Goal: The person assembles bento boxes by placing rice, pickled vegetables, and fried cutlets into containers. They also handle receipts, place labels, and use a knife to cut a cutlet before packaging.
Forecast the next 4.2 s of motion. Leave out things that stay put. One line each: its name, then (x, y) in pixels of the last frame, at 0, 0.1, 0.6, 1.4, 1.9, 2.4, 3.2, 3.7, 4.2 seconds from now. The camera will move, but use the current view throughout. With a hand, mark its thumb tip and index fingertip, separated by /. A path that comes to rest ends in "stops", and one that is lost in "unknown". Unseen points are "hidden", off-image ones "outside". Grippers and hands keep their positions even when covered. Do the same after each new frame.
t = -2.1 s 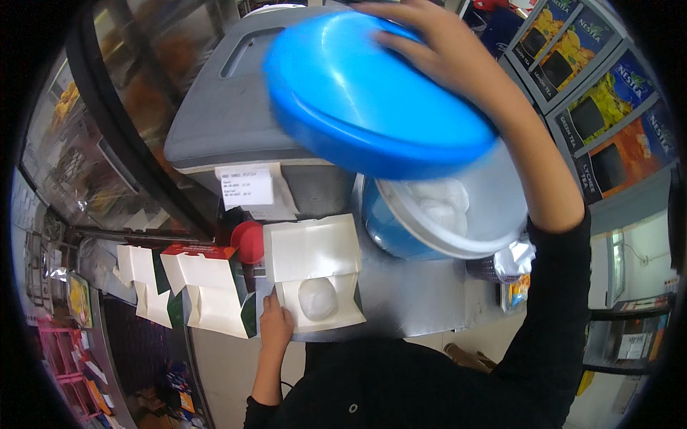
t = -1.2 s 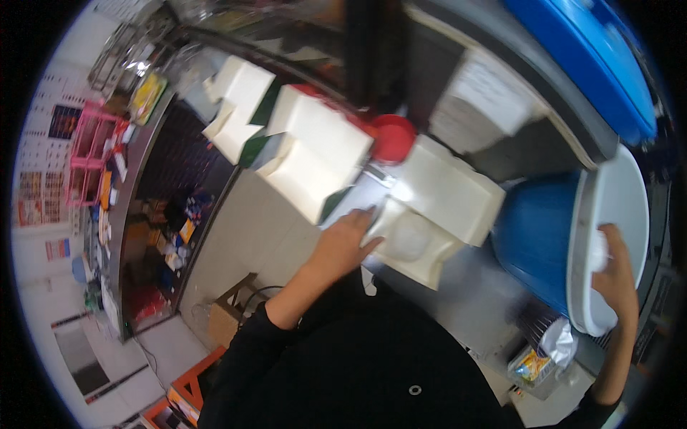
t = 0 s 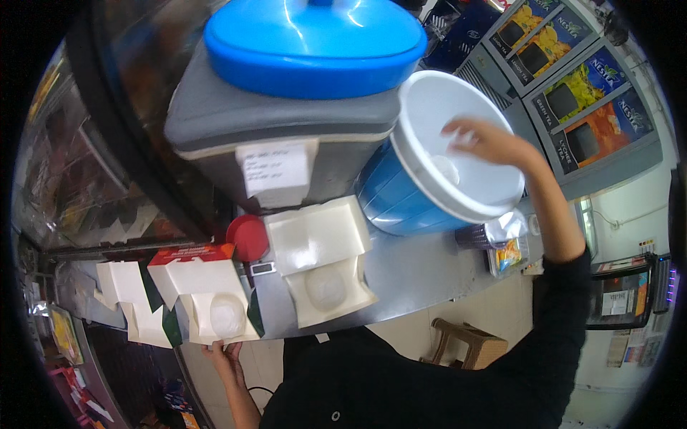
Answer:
blue bucket lid: (315, 43) (315, 43) (315, 43) (315, 43) (315, 43) (338, 45) hidden hidden hidden
wrapped white rice ball: hidden hidden hidden (159, 307) (148, 319) stops
left hand: (218, 340)/(206, 335) (217, 341)/(205, 336) (218, 342)/(206, 338) (163, 335)/(158, 331) (160, 332)/(157, 328) (150, 346)/(151, 358) (131, 396)/(132, 402) (112, 399)/(112, 399) unknown
right hand: (458, 155)/(448, 140) (451, 198)/(435, 176) (455, 195)/(442, 185) (145, 330)/(143, 300) (147, 333)/(151, 327) (352, 13)/outside (212, 191)/(268, 99) (42, 292)/(43, 289) unknown

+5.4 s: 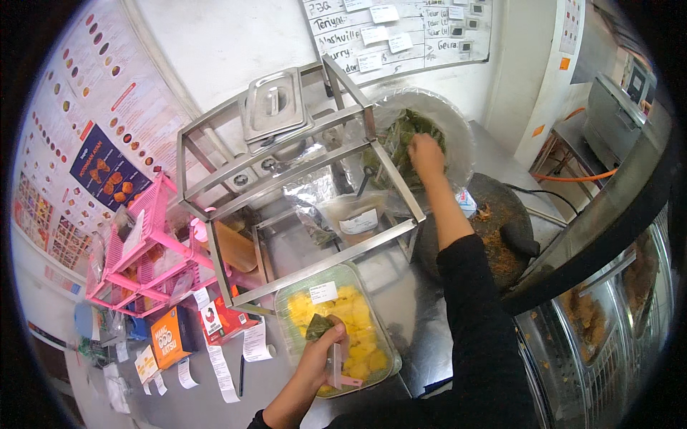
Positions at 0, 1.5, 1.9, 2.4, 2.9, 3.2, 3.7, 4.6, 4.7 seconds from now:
small clear packet of greens: (320, 328) outside outside outside stops
left hand: (343, 325)/(338, 331) outside outside outside unknown
right hand: (409, 141)/(416, 139) outside outside outside unknown

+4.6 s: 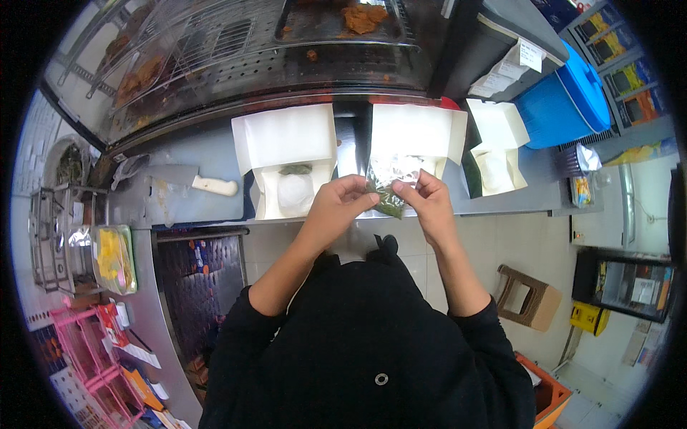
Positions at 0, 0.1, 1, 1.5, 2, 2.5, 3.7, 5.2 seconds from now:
small clear packet of greens: (388, 193) (389, 196) (501, 158) (474, 157) hidden hidden hidden hidden
pink measuring scoop: (121, 278) (121, 278) (121, 278) (121, 278) (121, 278) (129, 271) (117, 264) (123, 269)
left hand: (371, 193)/(374, 185) (376, 197)/(378, 188) (490, 191)/(495, 169) (497, 200)/(502, 186) (298, 279)/(288, 268) (167, 325)/(167, 323) (117, 265)/(117, 265) (134, 280)/(125, 286)
right hand: (391, 189)/(390, 179) (394, 194)/(390, 181) (513, 164)/(512, 155) (492, 163)/(484, 155) (278, 260)/(260, 261) (129, 257)/(128, 257) (135, 267)/(121, 259) (132, 264)/(128, 253)

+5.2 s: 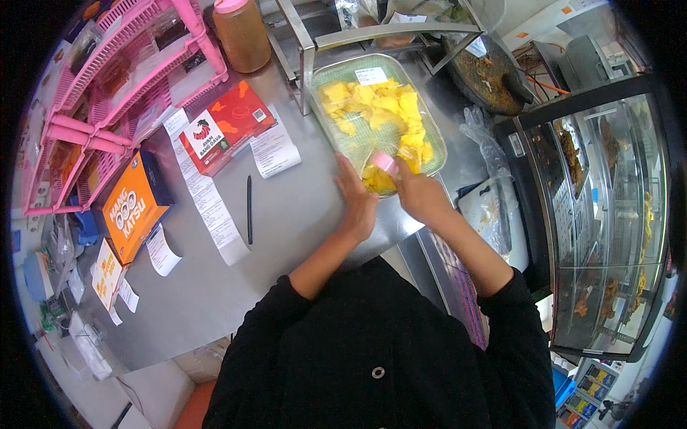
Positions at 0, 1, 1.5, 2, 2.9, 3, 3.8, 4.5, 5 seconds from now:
pink measuring scoop: (384, 162) (382, 173) (498, 217) (529, 325) (417, 190) (408, 182) (388, 163) (379, 173) (435, 165)
portion of yellow egg pieces: (377, 179) (372, 176) (464, 207) (506, 316) hidden hidden hidden hidden hidden
portion of yellow egg pieces: hidden hidden hidden hidden hidden hidden (379, 180) (374, 180) (406, 169)
left hand: (377, 191)/(340, 156) (378, 186)/(333, 155) (414, 213)/(406, 184) (482, 310)/(492, 294) (369, 152)/(367, 138) (370, 151)/(371, 134) unknown
right hand: (398, 179)/(399, 158) (393, 177)/(389, 190) (475, 226)/(458, 213) (500, 330)/(506, 323) (414, 207)/(412, 180) (407, 197)/(401, 170) (407, 188)/(406, 165) (398, 180)/(393, 191) (433, 183)/(422, 189)

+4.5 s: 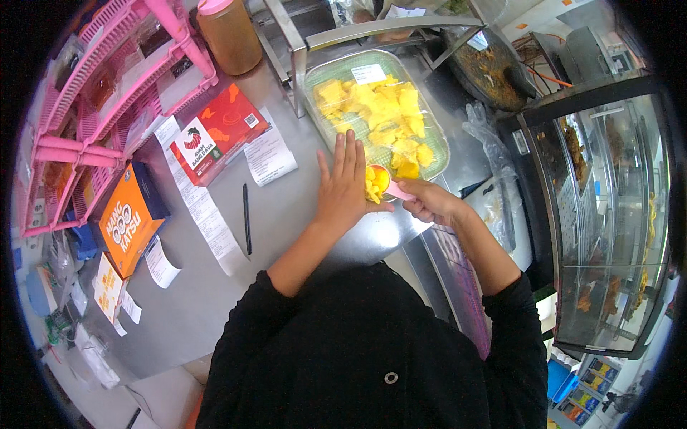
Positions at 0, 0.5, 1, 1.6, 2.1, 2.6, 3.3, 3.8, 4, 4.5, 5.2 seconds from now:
pink measuring scoop: (379, 180) (413, 174) (522, 302) (508, 342) (520, 323) (378, 156) (371, 182) (395, 156) (398, 164) (375, 176) (389, 170)
portion of yellow egg pieces: (374, 182) (406, 171) (514, 296) (496, 342) hidden hidden hidden hidden hidden hidden hidden
left hand: (390, 207)/(357, 142) (385, 136)/(394, 117) (515, 283)/(514, 279) (499, 346)/(507, 343) (497, 330)/(510, 322) (361, 152)/(359, 143) (377, 215)/(352, 180) (370, 220)/(356, 184) (371, 222)/(357, 186) unknown
right hand: (399, 183)/(394, 194) (435, 185)/(424, 192) (527, 321)/(518, 305) (500, 354)/(508, 348) (519, 339)/(513, 329) (392, 183)/(384, 155) (389, 195)/(382, 175) (414, 171)/(404, 149) (409, 187)/(402, 159) (381, 187)/(379, 171) (413, 180)/(396, 175)

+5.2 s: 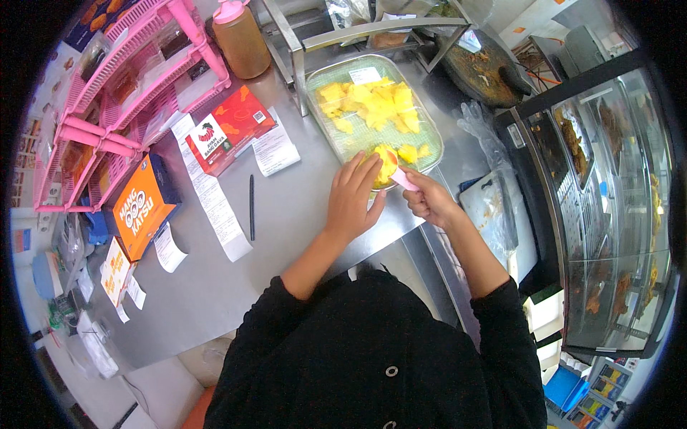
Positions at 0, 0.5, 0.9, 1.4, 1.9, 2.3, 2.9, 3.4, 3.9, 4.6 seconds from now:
pink measuring scoop: (386, 164) (392, 159) (494, 247) (525, 392) (523, 378) (531, 383) (400, 162) (377, 156) stops
portion of yellow egg pieces: (382, 162) (390, 156) (500, 247) (529, 391) (524, 377) (525, 377) hidden hidden hidden hidden
small yellow food scrap: hidden (354, 249) (354, 249) (354, 249) (355, 249) (355, 249) (355, 249) (339, 201) hidden hidden
clear plastic glove: (480, 129) (480, 129) (480, 129) (480, 129) (480, 129) (480, 129) (480, 129) (480, 129) (480, 129) (465, 120)
left hand: (380, 193)/(377, 160) (349, 144)/(368, 128) (487, 202)/(505, 209) (523, 378)/(526, 378) (516, 375)/(520, 375) (508, 383)/(509, 380) (356, 256)/(357, 244) (338, 204)/(338, 196) (473, 161)/(476, 143) (502, 216)/(503, 195)
right hand: (409, 172)/(393, 170) (419, 174)/(401, 168) (509, 272)/(494, 256) (520, 403)/(519, 393) (513, 386)/(521, 383) (522, 392)/(521, 388) (419, 184)/(423, 164) (352, 225)/(350, 220) (426, 219)/(427, 204) (507, 164)/(481, 139)

